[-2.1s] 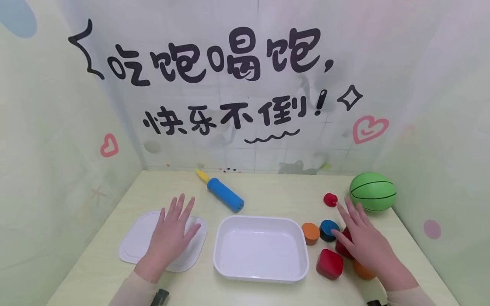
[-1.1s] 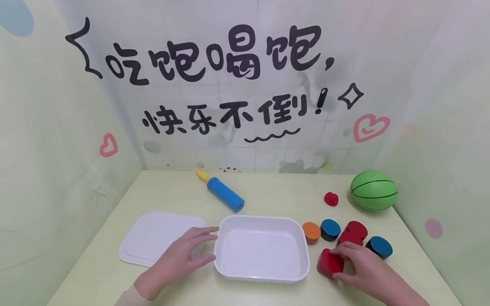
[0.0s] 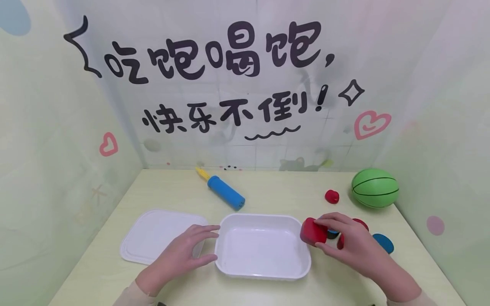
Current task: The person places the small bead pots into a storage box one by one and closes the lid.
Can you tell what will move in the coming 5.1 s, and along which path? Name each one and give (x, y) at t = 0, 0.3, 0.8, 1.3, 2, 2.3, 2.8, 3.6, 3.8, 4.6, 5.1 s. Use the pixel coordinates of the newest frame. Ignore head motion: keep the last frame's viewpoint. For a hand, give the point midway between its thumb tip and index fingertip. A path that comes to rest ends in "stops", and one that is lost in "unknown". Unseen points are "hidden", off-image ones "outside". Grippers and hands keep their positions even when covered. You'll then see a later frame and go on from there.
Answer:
red square bead pot: (313, 231) (296, 232) (264, 232) (246, 233) (238, 235) stops
right hand: (318, 237) (299, 237) (267, 237) (246, 236) (237, 238) (237, 238) (254, 237) (323, 245) (337, 245) (370, 264) (369, 265)

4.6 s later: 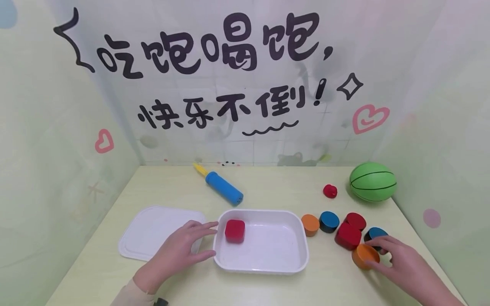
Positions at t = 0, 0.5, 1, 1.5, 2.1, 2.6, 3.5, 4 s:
orange round bead pot: (366, 257) (366, 256) (365, 255) (356, 249) (315, 235) (274, 242) (240, 256) (235, 256)
right hand: (368, 258) (366, 259) (365, 259) (354, 255) (316, 240) (275, 247) (237, 261) (231, 261)

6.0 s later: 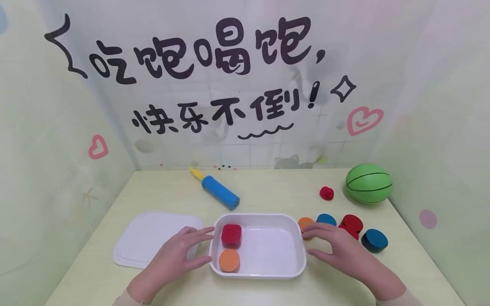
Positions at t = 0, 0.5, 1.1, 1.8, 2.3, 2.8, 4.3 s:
blue round bead pot: (374, 241) (374, 241) (374, 241) (374, 240) (380, 239) (372, 230) (268, 235)
right hand: (307, 247) (344, 240) (374, 239) (377, 244) (383, 243) (376, 237) (269, 239)

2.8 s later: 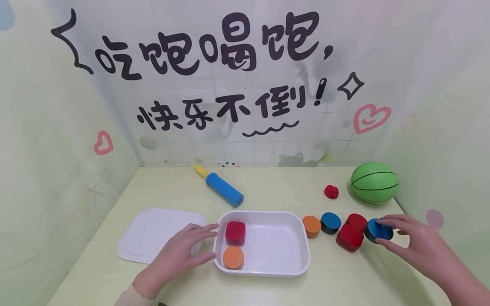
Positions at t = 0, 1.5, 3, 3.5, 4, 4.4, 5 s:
blue round bead pot: (378, 230) (273, 233) (258, 233) stops
right hand: (382, 237) (273, 237) (258, 238) (272, 238) (309, 241) (336, 236) (353, 238)

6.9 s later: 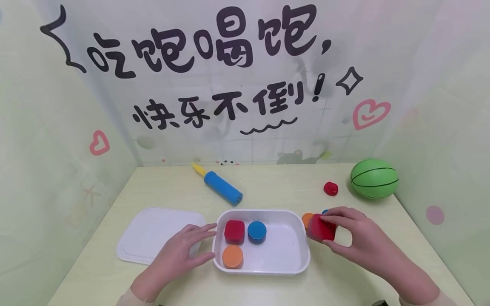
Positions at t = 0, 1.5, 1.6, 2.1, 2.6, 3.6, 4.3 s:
red square bead pot: (322, 228) (259, 253) stops
right hand: (326, 234) (259, 262) (259, 262) (257, 261) (277, 248) (349, 224) (359, 224)

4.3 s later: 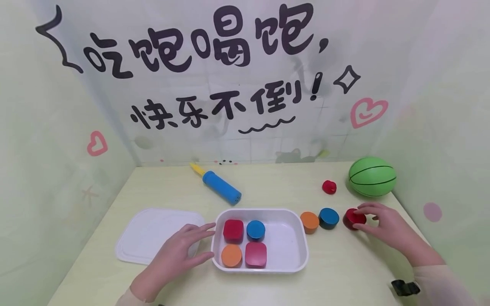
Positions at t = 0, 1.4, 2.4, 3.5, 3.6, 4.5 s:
red round bead pot: (354, 218) (339, 214) (285, 229) (276, 232) stops
right hand: (357, 222) (342, 219) (287, 236) (283, 232) (288, 228) (334, 219)

